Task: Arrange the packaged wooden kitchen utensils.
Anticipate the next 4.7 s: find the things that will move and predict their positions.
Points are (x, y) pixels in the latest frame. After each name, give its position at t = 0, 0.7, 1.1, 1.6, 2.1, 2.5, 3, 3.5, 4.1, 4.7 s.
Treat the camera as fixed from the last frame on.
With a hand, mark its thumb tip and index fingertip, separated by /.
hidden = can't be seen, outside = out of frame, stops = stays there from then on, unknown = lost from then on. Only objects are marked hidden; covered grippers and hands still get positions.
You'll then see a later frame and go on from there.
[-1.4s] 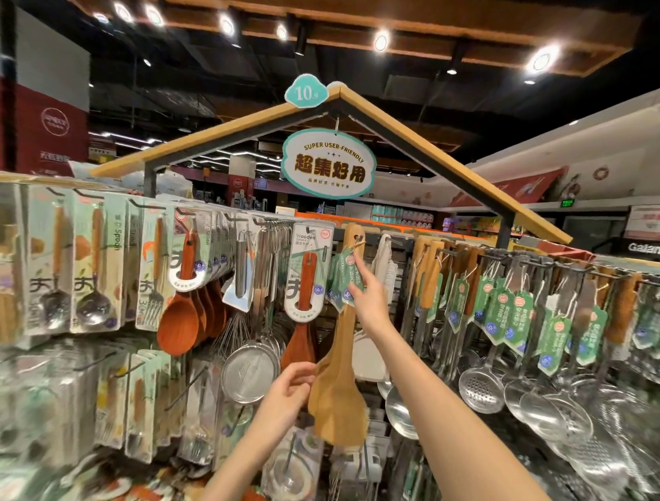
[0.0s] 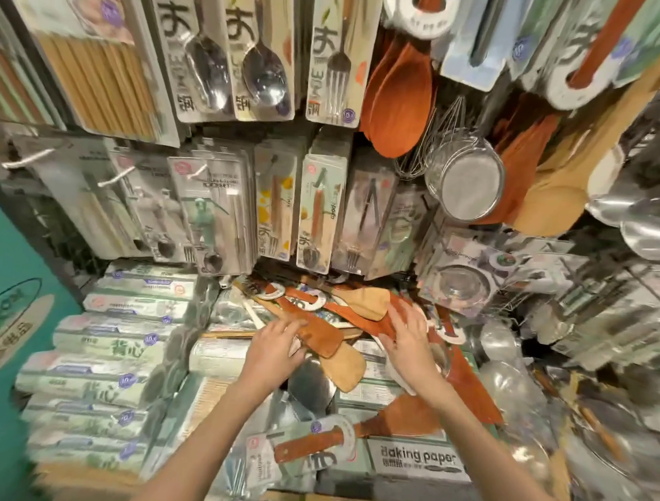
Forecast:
packaged brown wooden turner: (301, 320) (292, 317) (275, 318) (273, 330) (288, 340) (312, 362) (307, 388) (359, 369) outside outside
packaged reddish wooden turner: (345, 313) (345, 313) (345, 313) (345, 313) (345, 313) (345, 313) (333, 352) (367, 329) (514, 277) (590, 223)
light bamboo spatula with green tag: (353, 297) (353, 297) (353, 297) (353, 307) (367, 313) (362, 337) (356, 358) (462, 325) outside outside
left hand: (305, 343)/(309, 317) (283, 347)/(285, 324) (285, 316)/(288, 308) (278, 328)/(284, 319) (301, 339)/(305, 328) (335, 340)/(328, 355) (332, 339)/(336, 343) (375, 316)/(375, 314) (614, 257)/(574, 261) outside/(641, 168)
right hand: (382, 330)/(389, 298) (287, 337)/(304, 306) (298, 358)/(304, 328) (338, 311)/(334, 292) (351, 316)/(351, 303) (355, 352)/(353, 328) (342, 379)/(339, 349) (462, 330)/(452, 336) outside outside

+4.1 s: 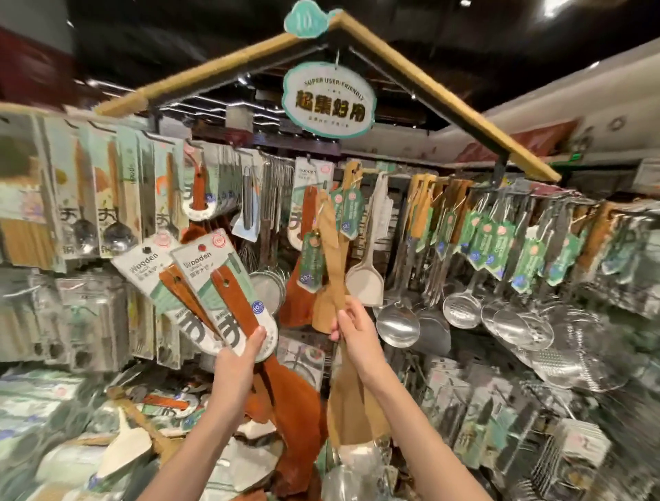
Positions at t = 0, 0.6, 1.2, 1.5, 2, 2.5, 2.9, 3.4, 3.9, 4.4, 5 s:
packaged brown wooden turner: (219, 341) (231, 289) (231, 284) (242, 279) (271, 288) (256, 286) (243, 284) (244, 284) (266, 286) (302, 286) (307, 272)
packaged reddish wooden turner: (260, 351) (277, 308) (267, 298) (270, 289) (294, 284) (300, 269) (292, 259) (300, 257) (292, 237) hidden hidden
light bamboo spatula with green tag: (345, 331) (365, 299) (351, 287) (345, 272) stops
left hand: (261, 325)/(264, 333) (284, 281)/(276, 278) (273, 270)/(270, 260) (276, 263)/(274, 254) (304, 271)/(304, 256) (274, 262)/(286, 279) (261, 260)/(269, 276) (258, 255)/(265, 275) (281, 259)/(286, 279) (322, 258)/(324, 279) (307, 266)/(314, 261)
right hand: (340, 308)/(332, 302) (368, 257)/(358, 263) (353, 247)/(346, 251) (348, 252)/(350, 251) (284, 249)/(290, 235) (304, 217)/(310, 208) (301, 208)/(306, 201) (310, 209)/(319, 206) (316, 217)/(334, 214) (304, 212)/(306, 179) (312, 210)/(309, 183)

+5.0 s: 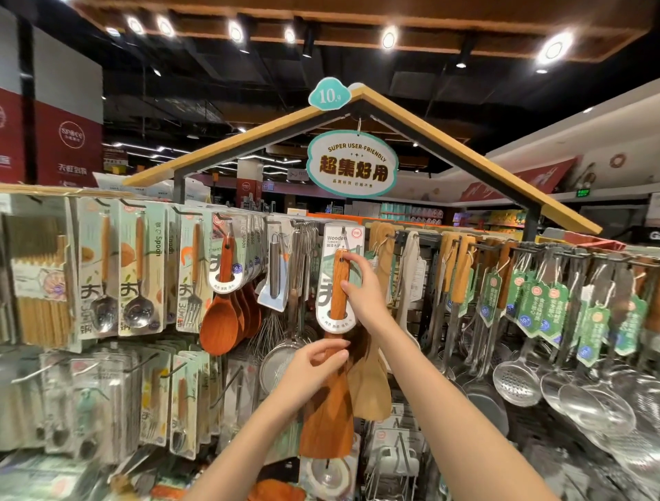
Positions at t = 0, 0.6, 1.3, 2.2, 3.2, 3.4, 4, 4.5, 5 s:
left hand: (347, 350)/(355, 344) (308, 405)/(305, 376) outside outside outside outside outside outside outside
right hand: (346, 282)/(341, 254) (350, 327)/(347, 303) outside outside outside outside outside outside outside

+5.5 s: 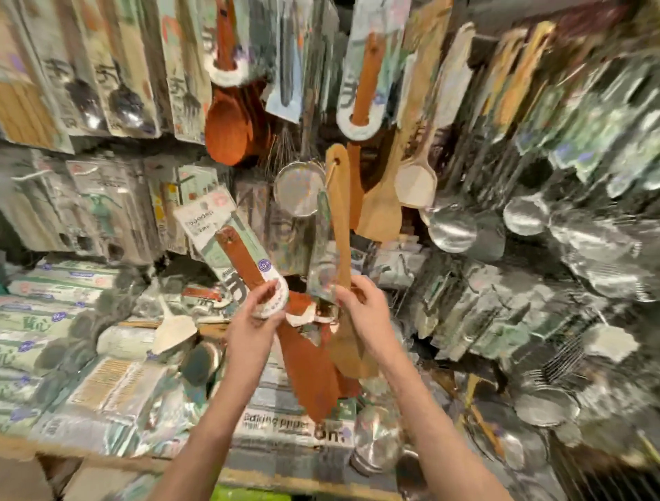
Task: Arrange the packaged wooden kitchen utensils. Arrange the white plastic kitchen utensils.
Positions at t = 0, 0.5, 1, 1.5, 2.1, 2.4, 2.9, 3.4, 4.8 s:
packaged dark wooden turner: (273, 312) (340, 232) (356, 189) (364, 161) (359, 160) (354, 154) (357, 135) stops
light bamboo spatula with green tag: (344, 274) (418, 227) (431, 196) (417, 179) (399, 158) stops
white plastic spatula: (284, 339) (284, 339) (284, 339) (284, 339) (284, 339) (284, 339) (284, 339) (284, 339) (208, 337)
left hand: (284, 311)/(280, 282) (359, 230)/(365, 188) (374, 190)/(392, 144) (388, 139)/(400, 106) (381, 137)/(385, 112) (366, 156)/(377, 123) (318, 219)/(323, 190) (227, 310)/(231, 284) (191, 307)/(196, 297)
right hand: (336, 288)/(331, 283) (412, 212)/(431, 173) (429, 167)/(450, 125) (421, 149)/(432, 114) (373, 85)/(375, 42) (371, 95)/(369, 56) (360, 139)/(360, 105) (297, 286)/(291, 263) (200, 337)/(186, 322)

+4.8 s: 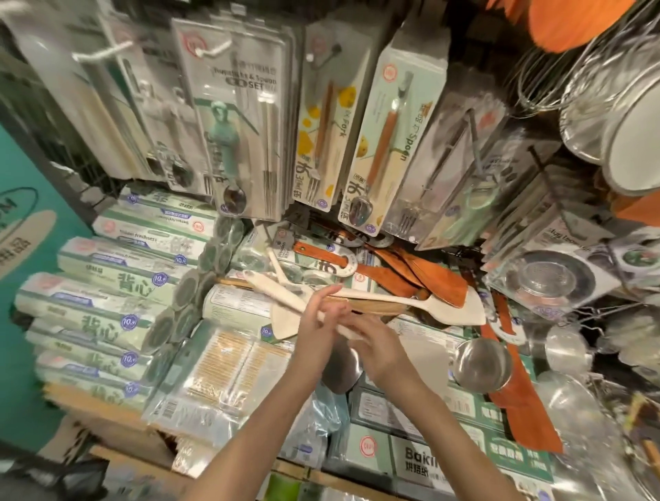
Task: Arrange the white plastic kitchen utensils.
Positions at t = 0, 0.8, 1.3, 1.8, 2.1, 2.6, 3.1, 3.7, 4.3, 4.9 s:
white plastic spatula: (345, 331) (217, 352) (253, 358) (461, 404) outside outside outside outside outside hidden
white plastic spatula: (285, 300) (286, 289) (334, 317) (464, 370) outside hidden hidden hidden hidden hidden
left hand: (342, 301)/(348, 285) (200, 308)/(217, 301) (249, 303)/(255, 293) (478, 324)/(472, 349) outside unknown
right hand: (349, 342)/(329, 318) (282, 270)/(274, 250) (332, 328)/(320, 314) (508, 345)/(494, 319) outside unknown

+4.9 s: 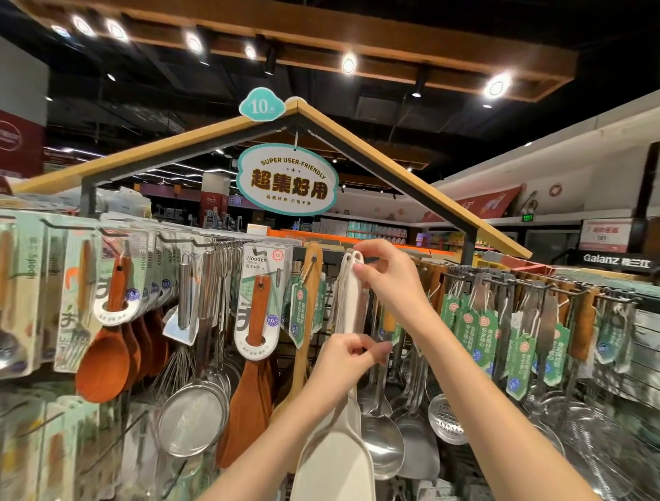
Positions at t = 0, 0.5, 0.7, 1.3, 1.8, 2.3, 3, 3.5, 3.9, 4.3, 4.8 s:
white plastic spatula: (342, 387) (343, 388) (342, 384) (343, 362) (340, 350) (321, 383) hidden hidden hidden hidden hidden
left hand: (393, 340)/(389, 359) (394, 341)/(390, 361) (382, 346)/(385, 350) (357, 365)/(360, 326) (334, 437)/(332, 397) outside outside outside outside outside unknown
right hand: (355, 261)/(352, 246) (359, 261)/(357, 245) (355, 270)/(352, 253) (355, 269)/(350, 254) (344, 352)/(354, 315) outside outside outside outside outside outside

